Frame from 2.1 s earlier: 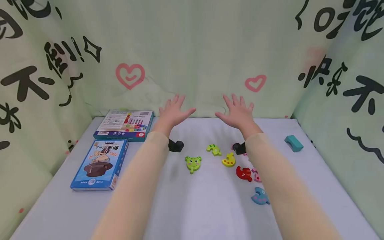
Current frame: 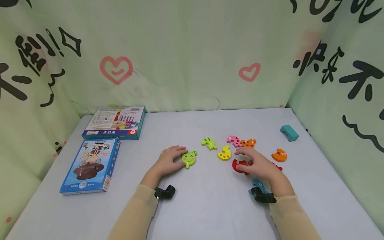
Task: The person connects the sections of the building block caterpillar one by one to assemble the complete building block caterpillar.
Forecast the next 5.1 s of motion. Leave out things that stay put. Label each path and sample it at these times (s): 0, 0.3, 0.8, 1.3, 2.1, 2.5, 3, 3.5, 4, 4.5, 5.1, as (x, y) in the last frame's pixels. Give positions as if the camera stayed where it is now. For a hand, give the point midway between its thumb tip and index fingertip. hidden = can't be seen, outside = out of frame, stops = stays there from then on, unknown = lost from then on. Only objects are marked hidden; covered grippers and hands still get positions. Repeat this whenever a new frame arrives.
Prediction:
red caterpillar block numbered 2: (239, 167) (240, 165) (240, 165) (238, 161) (196, 167) (193, 168) (191, 167) stops
right hand: (240, 159) (239, 163) (240, 165) (238, 161) (198, 166) (195, 167) (193, 167) (193, 167) (194, 166) (196, 165) (197, 165)

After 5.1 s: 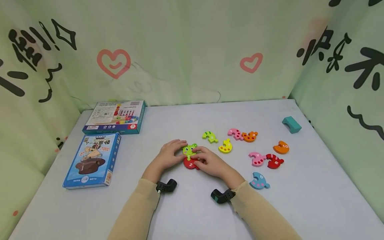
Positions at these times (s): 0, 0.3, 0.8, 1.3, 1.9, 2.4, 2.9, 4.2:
orange spotted caterpillar block: (250, 137) (250, 137) (250, 137) (250, 137) (250, 137) (249, 138) (250, 139) (230, 145)
right hand: (198, 159) (198, 159) (199, 158) (245, 133) (252, 138) (251, 139) (251, 139) (229, 144)

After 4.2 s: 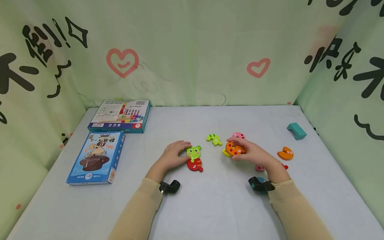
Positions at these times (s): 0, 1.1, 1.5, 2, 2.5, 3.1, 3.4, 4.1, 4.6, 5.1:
orange spotted caterpillar block: (235, 149) (212, 163) (212, 164) (212, 164) (206, 169) (203, 170) stops
right hand: (233, 147) (215, 161) (215, 163) (213, 166) (208, 170) (204, 170) (205, 167) (208, 166) (222, 152) (246, 145)

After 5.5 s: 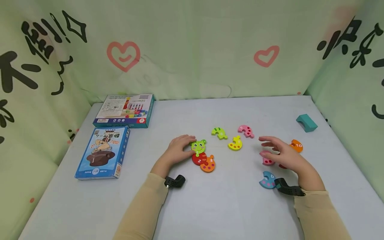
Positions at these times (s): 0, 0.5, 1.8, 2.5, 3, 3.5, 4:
pink spotted caterpillar block: (268, 159) (268, 159) (266, 157) (264, 152) (259, 150) (238, 146) (223, 146)
right hand: (264, 145) (266, 149) (264, 155) (261, 150) (255, 148) (237, 145) (224, 144)

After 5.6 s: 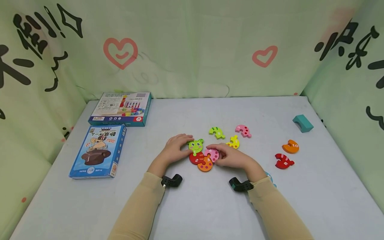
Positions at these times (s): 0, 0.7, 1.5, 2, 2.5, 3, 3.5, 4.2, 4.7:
green striped caterpillar block: (217, 133) (217, 133) (217, 133) (217, 133) (216, 132) (216, 132) (218, 132) (219, 146) (218, 146)
right hand: (215, 154) (216, 153) (223, 136) (220, 129) (220, 131) (219, 132) (221, 133) (220, 146) (219, 147)

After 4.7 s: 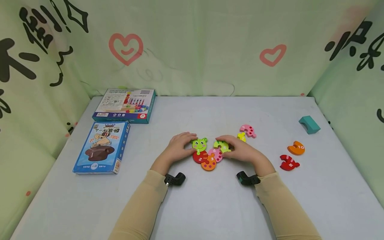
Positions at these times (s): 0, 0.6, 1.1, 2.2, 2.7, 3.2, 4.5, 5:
blue spotted caterpillar block: (272, 180) (272, 180) (272, 180) (272, 180) (272, 180) (271, 181) (240, 155) (233, 155)
right hand: (223, 146) (224, 146) (226, 145) (273, 132) (273, 165) (270, 176) (241, 153) (234, 153)

